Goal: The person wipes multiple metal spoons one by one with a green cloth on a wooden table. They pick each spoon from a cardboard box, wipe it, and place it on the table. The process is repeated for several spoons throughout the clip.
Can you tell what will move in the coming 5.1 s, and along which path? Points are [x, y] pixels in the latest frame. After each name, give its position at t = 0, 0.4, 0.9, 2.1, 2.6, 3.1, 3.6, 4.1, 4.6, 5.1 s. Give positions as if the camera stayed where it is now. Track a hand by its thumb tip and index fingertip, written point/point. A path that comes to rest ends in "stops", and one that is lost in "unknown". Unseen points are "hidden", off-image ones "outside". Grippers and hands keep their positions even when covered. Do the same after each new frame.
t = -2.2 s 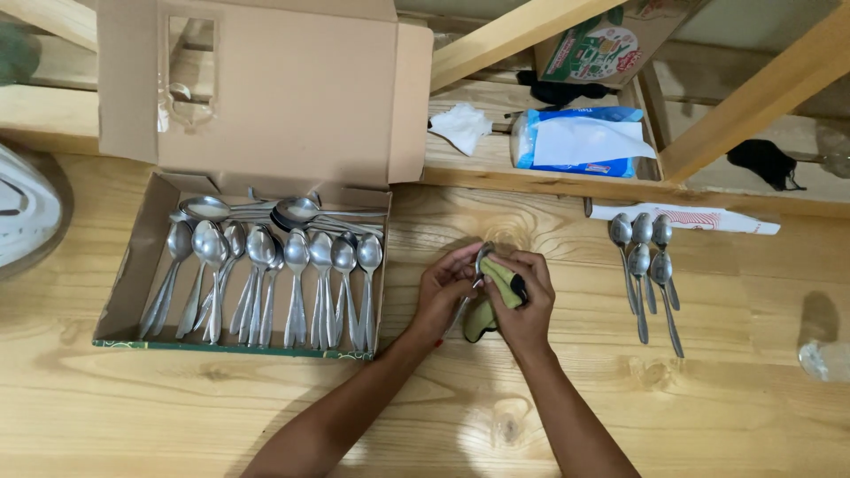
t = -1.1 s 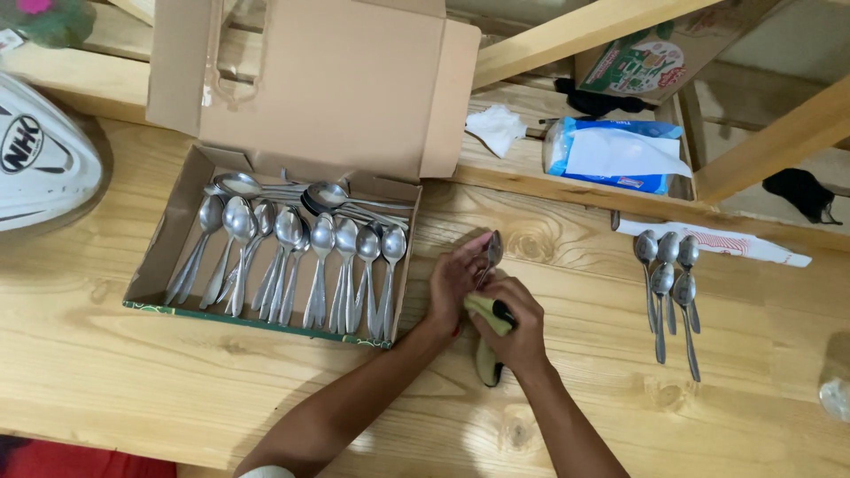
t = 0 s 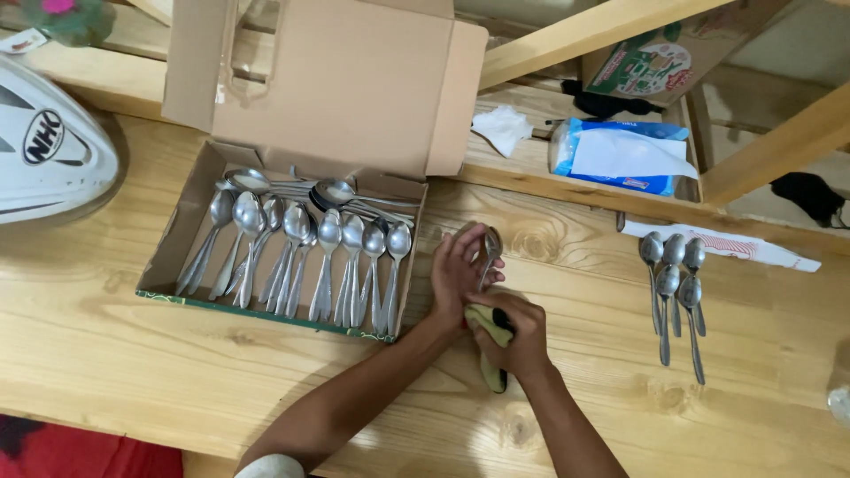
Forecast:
green cloth with black trim: [491, 340] [495, 353] [474, 367] [478, 345] [509, 328] [635, 310] [769, 339] [788, 355] [657, 312] [557, 287]
metal spoon: [486, 266] [505, 280] [377, 248] hidden hidden hidden hidden hidden hidden hidden
metal spoon: [653, 280] [653, 280] [653, 280] [653, 280] [653, 280] [653, 280] [653, 280] [644, 283] [578, 287] [509, 310]
left hand: [446, 234]/[482, 228] [526, 264]/[522, 221] [375, 212]/[392, 197] [300, 219]/[309, 205] [405, 242]/[412, 238] [537, 314]/[539, 310] [634, 279]/[632, 268] [656, 259]/[644, 259] [603, 261]/[601, 259] [535, 292]/[535, 258]
right hand: [477, 323]/[471, 297] [471, 352]/[470, 319] [464, 358]/[458, 326] [474, 334]/[467, 305] [500, 308]/[500, 290] [638, 282]/[641, 266] [802, 321]/[814, 304] [818, 336]/[833, 319] [665, 278]/[661, 261] [552, 254]/[570, 239]

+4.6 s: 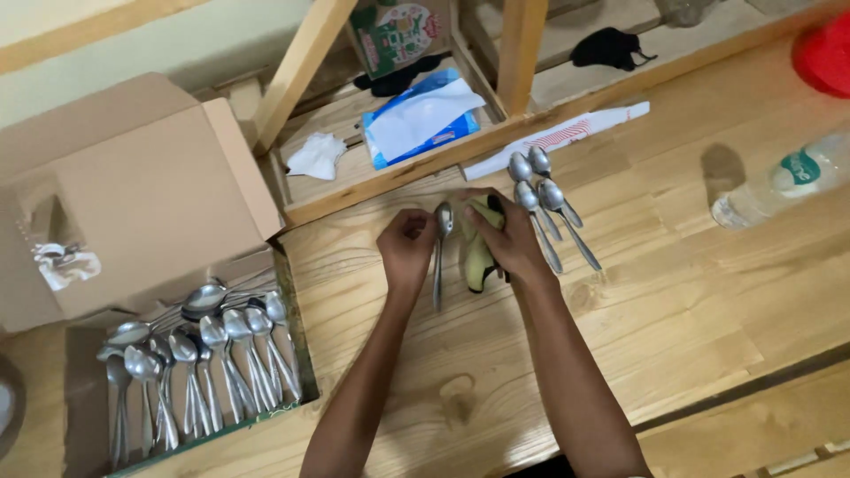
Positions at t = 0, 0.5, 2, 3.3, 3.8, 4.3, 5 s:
green cloth with black trim: [482, 243] [396, 267] [327, 338] [367, 294] [384, 278] [385, 266] [419, 253]
metal spoon: [440, 251] [391, 305] [364, 280] [370, 292] [383, 280] [387, 283] [393, 285]
left hand: [432, 221]/[432, 220] [385, 281]/[376, 251] [317, 273]/[354, 247] [357, 293]/[349, 244] [369, 279]/[359, 253] [380, 297]/[374, 255] [343, 300]/[390, 259]
right hand: [468, 212]/[464, 198] [376, 243]/[385, 221] [309, 329]/[307, 313] [359, 267]/[347, 256] [384, 260]/[383, 228] [374, 254]/[373, 237] [402, 235]/[414, 226]

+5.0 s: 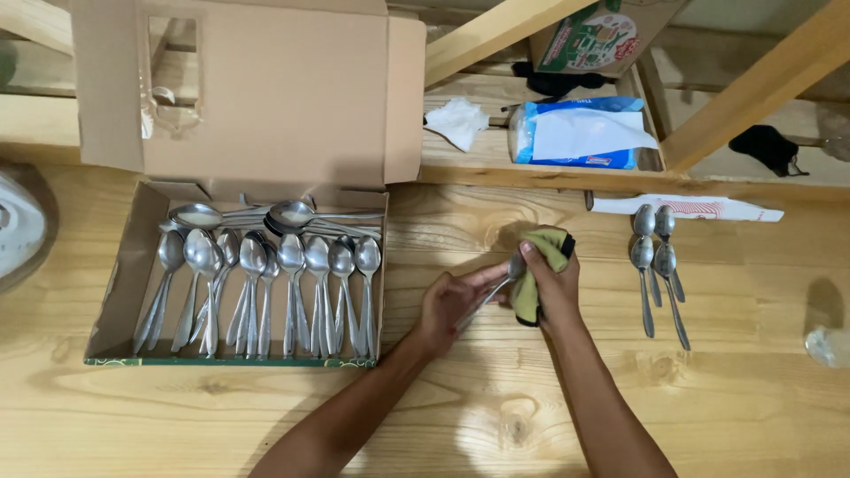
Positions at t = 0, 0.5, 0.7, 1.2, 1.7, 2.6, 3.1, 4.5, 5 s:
green cloth with black trim: [538, 268] [531, 267] [522, 269] [491, 283] [469, 296] [499, 274] [509, 295] [373, 300] [421, 282]
metal spoon: [494, 288] [487, 279] [487, 283] [470, 276] [462, 267] [478, 274] [489, 303] hidden hidden
left hand: [462, 290]/[514, 264] [472, 284]/[511, 251] [476, 305]/[510, 247] [454, 293]/[476, 251] [420, 254]/[469, 245] [469, 302]/[486, 256] [467, 278]/[473, 252] [227, 242]/[240, 229] [253, 228]/[266, 215]
right hand: [529, 244]/[539, 239] [525, 240]/[537, 238] [516, 246]/[527, 244] [481, 265]/[500, 255] [464, 277]/[475, 269] [480, 257]/[502, 234] [482, 268]/[497, 250] [332, 288]/[337, 259] [385, 263]/[391, 234]

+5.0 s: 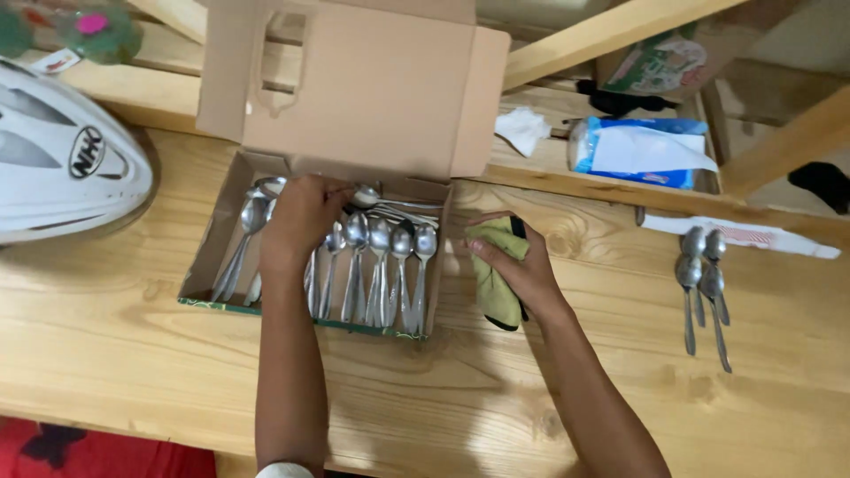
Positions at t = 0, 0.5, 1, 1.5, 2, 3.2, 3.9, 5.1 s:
green cloth with black trim: [497, 270] [678, 293] [785, 308] [794, 314] [666, 289] [532, 256] [527, 270] [493, 326]
metal spoon: [688, 301] [688, 301] [688, 301] [688, 306] [594, 281] [498, 276] [498, 281] [493, 269]
left hand: [344, 204]/[355, 195] [583, 290]/[583, 285] [691, 276]/[682, 262] [694, 271]/[684, 268] [612, 249]/[606, 248] [514, 288]/[520, 230] [504, 293]/[516, 246] [469, 240]/[495, 241]
right hand: [466, 247]/[471, 223] [680, 252]/[675, 245] [815, 274]/[812, 266] [831, 282]/[819, 286] [658, 261]/[671, 250] [525, 244]/[537, 233] [518, 249]/[527, 243] [466, 318]/[478, 307]

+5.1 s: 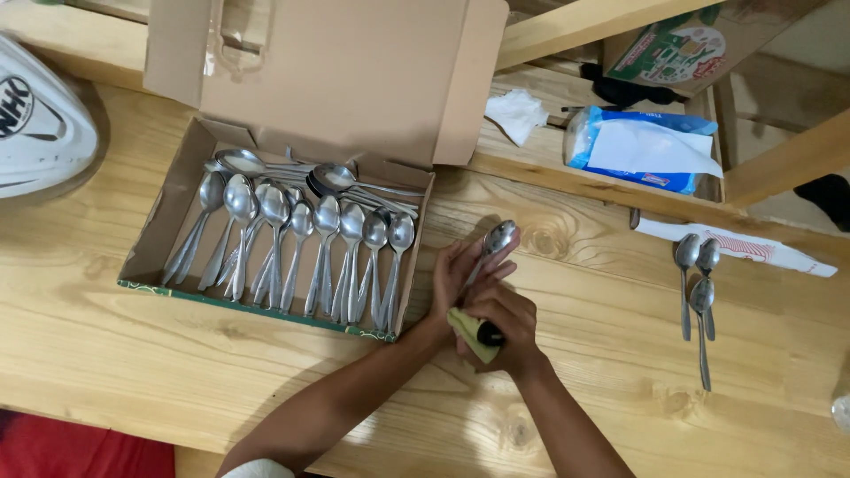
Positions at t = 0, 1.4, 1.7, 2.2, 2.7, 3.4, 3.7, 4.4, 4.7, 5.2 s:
green cloth with black trim: [474, 335] [502, 287] [507, 273] [505, 277] [515, 282] [538, 266] [535, 267] [499, 288] [492, 302] [481, 325]
metal spoon: [481, 264] [482, 270] [483, 271] [484, 274] [492, 272] [509, 271] [507, 269] [492, 262] [486, 249] [482, 248]
left hand: [456, 232]/[485, 235] [490, 274]/[516, 231] [488, 277]/[511, 236] [491, 275]/[514, 240] [501, 278]/[509, 234] [511, 295]/[520, 239] [505, 294]/[514, 239] [475, 274]/[502, 224] [454, 254]/[494, 214] [436, 244]/[478, 212]
right hand: [446, 325]/[460, 312] [496, 262]/[511, 261] [504, 250]/[517, 249] [506, 260]/[513, 223] [516, 253]/[527, 243] [537, 249]/[548, 244] [533, 250]/[544, 244] [500, 264]/[502, 262] [481, 280]/[489, 275] [461, 307]/[467, 294]

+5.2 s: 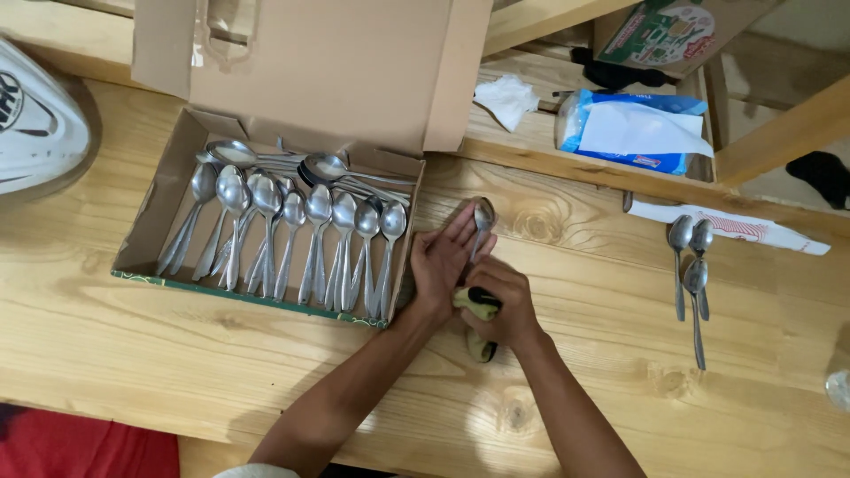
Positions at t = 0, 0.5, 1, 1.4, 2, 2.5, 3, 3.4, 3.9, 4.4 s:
green cloth with black trim: [477, 316] [481, 299] [509, 264] [510, 263] [515, 270] [535, 260] [524, 258] [537, 270] [533, 280] [486, 284]
metal spoon: [477, 240] [479, 241] [497, 242] [496, 247] [503, 250] [505, 250] [505, 243] [510, 271] [500, 279] [286, 211]
left hand: [430, 237]/[472, 204] [435, 237]/[480, 206] [465, 243]/[498, 221] [484, 252]/[501, 225] [495, 279]/[502, 230] [495, 275]/[503, 233] [502, 283]/[514, 231] [509, 252]/[500, 227] [498, 239]/[502, 222] [269, 169]/[269, 153]
right hand: [457, 299]/[462, 286] [471, 276]/[476, 272] [516, 239]/[521, 223] [512, 239]/[520, 229] [510, 245]/[520, 243] [539, 237]/[546, 234] [509, 239]/[533, 219] [519, 241]/[532, 244] [528, 245]/[532, 255] [478, 247]/[484, 262]

